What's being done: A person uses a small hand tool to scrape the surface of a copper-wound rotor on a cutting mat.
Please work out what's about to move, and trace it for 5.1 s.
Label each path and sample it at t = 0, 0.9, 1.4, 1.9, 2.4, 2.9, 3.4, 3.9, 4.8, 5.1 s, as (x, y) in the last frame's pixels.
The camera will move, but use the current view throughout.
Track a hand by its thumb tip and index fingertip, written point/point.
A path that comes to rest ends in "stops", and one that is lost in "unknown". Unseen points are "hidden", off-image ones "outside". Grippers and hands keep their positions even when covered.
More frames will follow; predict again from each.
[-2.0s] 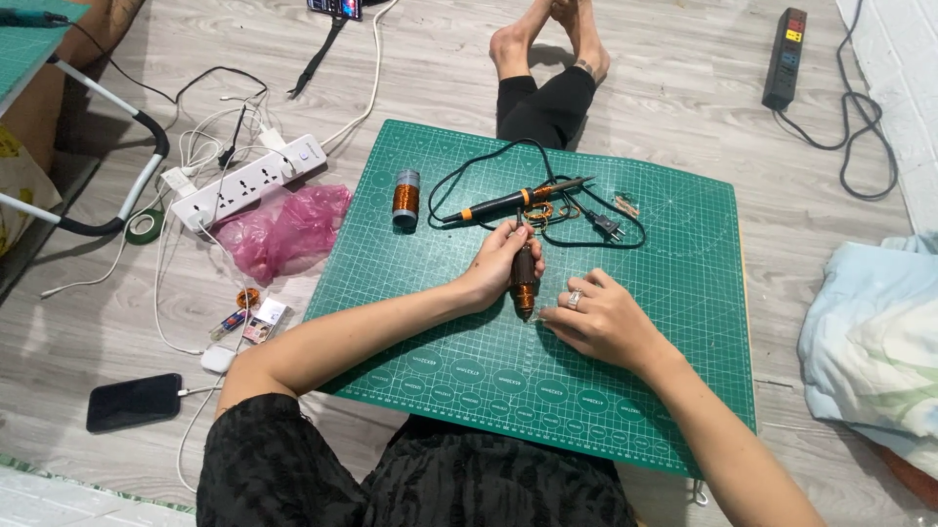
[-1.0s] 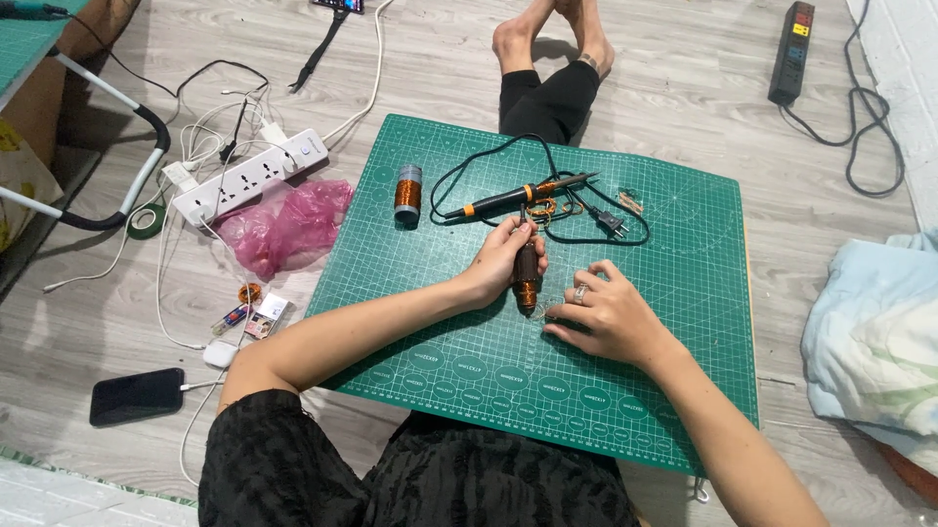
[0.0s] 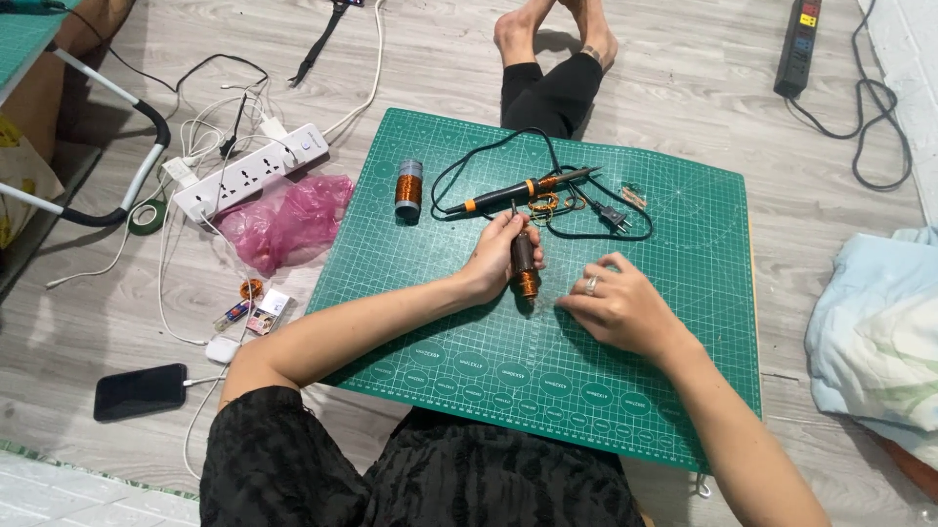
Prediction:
left hand: (514, 214)/(526, 217) (527, 221)/(538, 223) stops
right hand: (564, 300)/(567, 305) (573, 288)/(559, 286) (565, 293)/(552, 287) (561, 293)/(555, 291) (562, 292)/(564, 287) (563, 296)/(565, 298) (547, 308)/(562, 301) (548, 303)/(562, 299) (541, 312)/(558, 303) (548, 303)/(558, 300)

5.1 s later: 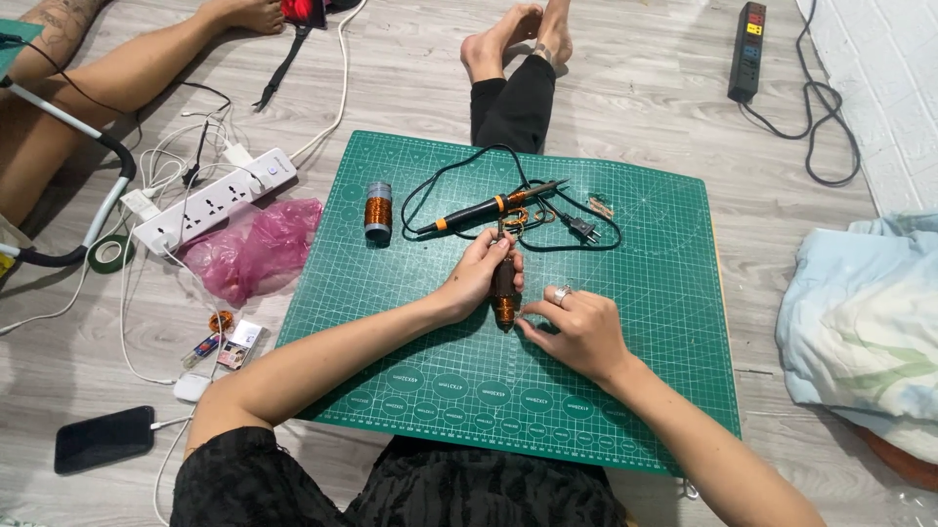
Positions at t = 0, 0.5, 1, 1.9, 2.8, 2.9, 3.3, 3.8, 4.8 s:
left hand: (502, 239)/(511, 238) (501, 239)/(512, 239) (498, 237)/(509, 237) (488, 232)/(495, 231) (482, 229)/(489, 230) (481, 230)/(490, 231) (486, 230)/(494, 233) (492, 233)/(501, 233) (483, 227)/(491, 228)
right hand: (521, 318)/(530, 314) (530, 310)/(530, 312) (539, 300)/(539, 315) (547, 304)/(542, 307) (551, 281)/(557, 297) (549, 279)/(560, 298) (547, 296)/(533, 292) (539, 295)/(533, 285) (549, 350)/(549, 346)

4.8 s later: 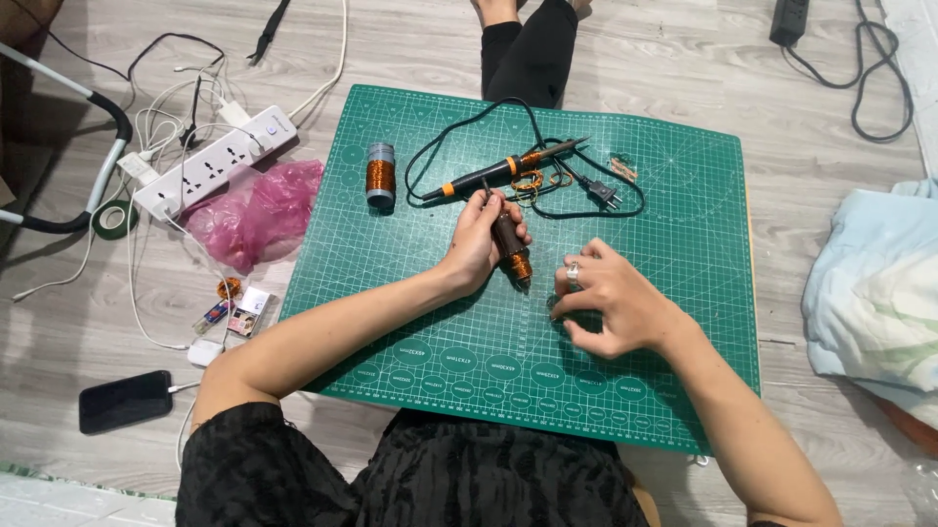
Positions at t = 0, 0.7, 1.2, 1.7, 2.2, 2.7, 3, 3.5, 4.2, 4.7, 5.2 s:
copper-wound motor rotor: (510, 240) (515, 246) (497, 230) (493, 242) (502, 242) (484, 212) (489, 222) (500, 254) stops
left hand: (492, 194)/(501, 195) (504, 200)/(515, 200) (465, 186)/(475, 187) (485, 186)/(496, 188) (496, 193)/(503, 191) (450, 172)/(458, 178) (464, 175)/(475, 177) (506, 203)/(519, 202) stops
right hand: (561, 326)/(561, 321) (553, 267)/(556, 248) (514, 298)/(527, 302) (581, 243)/(595, 257) (577, 265)/(602, 268) (557, 294)/(592, 297) (580, 248)/(610, 267) (609, 224)/(625, 248) (613, 216)/(616, 209) (587, 243)/(590, 226) (607, 230)/(610, 226)

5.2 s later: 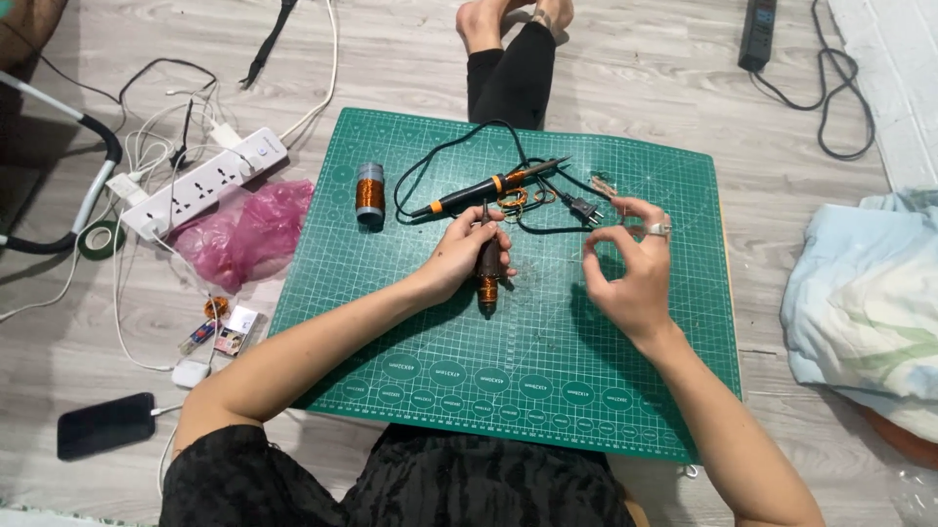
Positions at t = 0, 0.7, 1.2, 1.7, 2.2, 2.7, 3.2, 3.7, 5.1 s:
copper-wound motor rotor: (488, 266) (486, 265) (487, 264) (488, 263) (482, 255) (481, 252) (479, 244) (474, 244) (478, 277)
left hand: (491, 221)/(501, 215) (488, 220)/(499, 214) (484, 220)/(495, 213) (479, 219)/(489, 211) (463, 213)/(469, 206) (469, 210)/(478, 204) (454, 201)/(458, 199) (458, 197)/(467, 196) (499, 236)/(503, 231)
right hand: (588, 244)/(590, 241) (578, 262)/(570, 269) (554, 274)/(549, 284) (553, 279)/(545, 281) (546, 294)/(553, 301) (546, 281)/(548, 287) (554, 304)/(540, 308) (597, 254)/(599, 263) (639, 223)/(637, 220)

